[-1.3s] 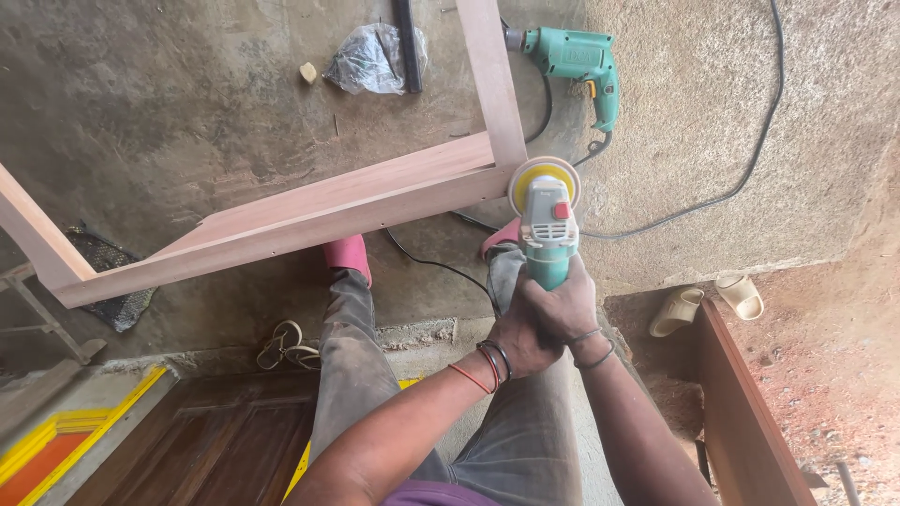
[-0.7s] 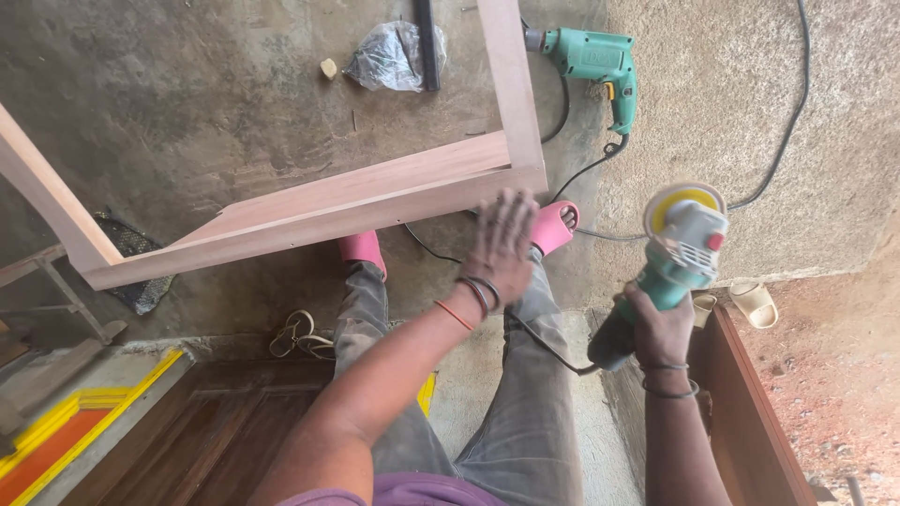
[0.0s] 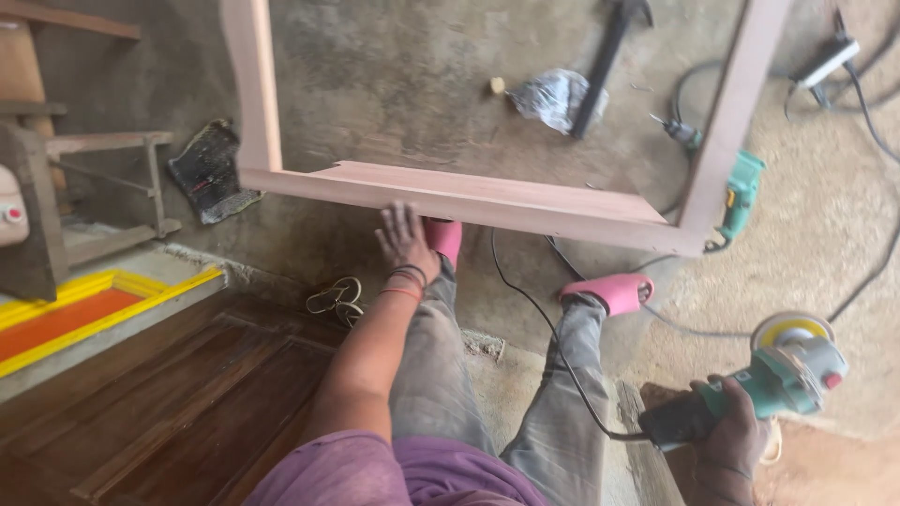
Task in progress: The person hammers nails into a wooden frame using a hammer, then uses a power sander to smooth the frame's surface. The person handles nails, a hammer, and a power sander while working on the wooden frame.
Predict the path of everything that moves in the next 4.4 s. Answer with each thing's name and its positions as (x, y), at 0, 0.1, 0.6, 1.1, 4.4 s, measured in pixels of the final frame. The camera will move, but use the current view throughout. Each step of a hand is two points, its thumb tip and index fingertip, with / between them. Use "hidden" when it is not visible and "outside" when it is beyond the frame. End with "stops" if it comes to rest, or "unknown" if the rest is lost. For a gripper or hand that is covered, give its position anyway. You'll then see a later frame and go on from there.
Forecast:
green power sander with yellow disc: (757, 388) (742, 377) (725, 396) outside hidden
left hand: (432, 251)/(403, 204) (441, 253)/(413, 205) (553, 470)/(581, 394) outside/(601, 481) (415, 228)/(372, 197)
right hand: (733, 383)/(729, 377) (718, 374)/(717, 369) (721, 388)/(695, 370) outside/(775, 467) unknown

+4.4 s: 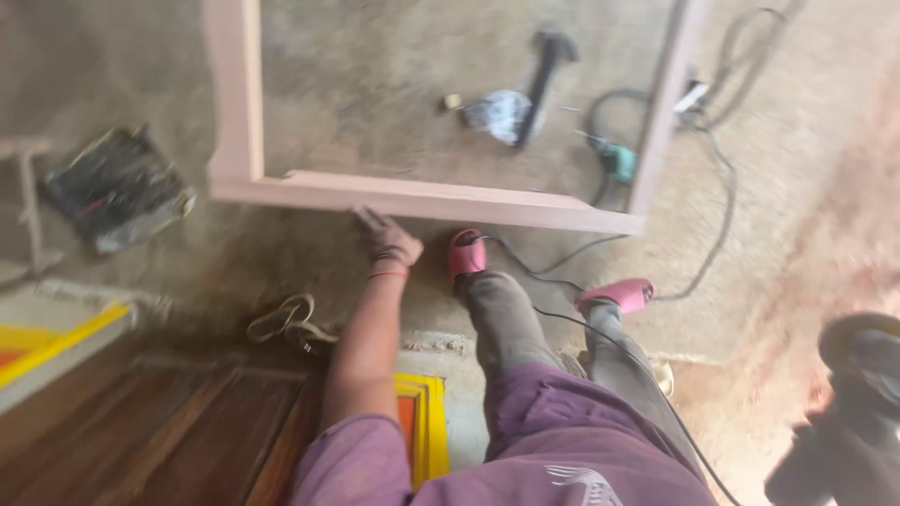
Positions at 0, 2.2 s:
left hand: (411, 234)/(366, 206) outside

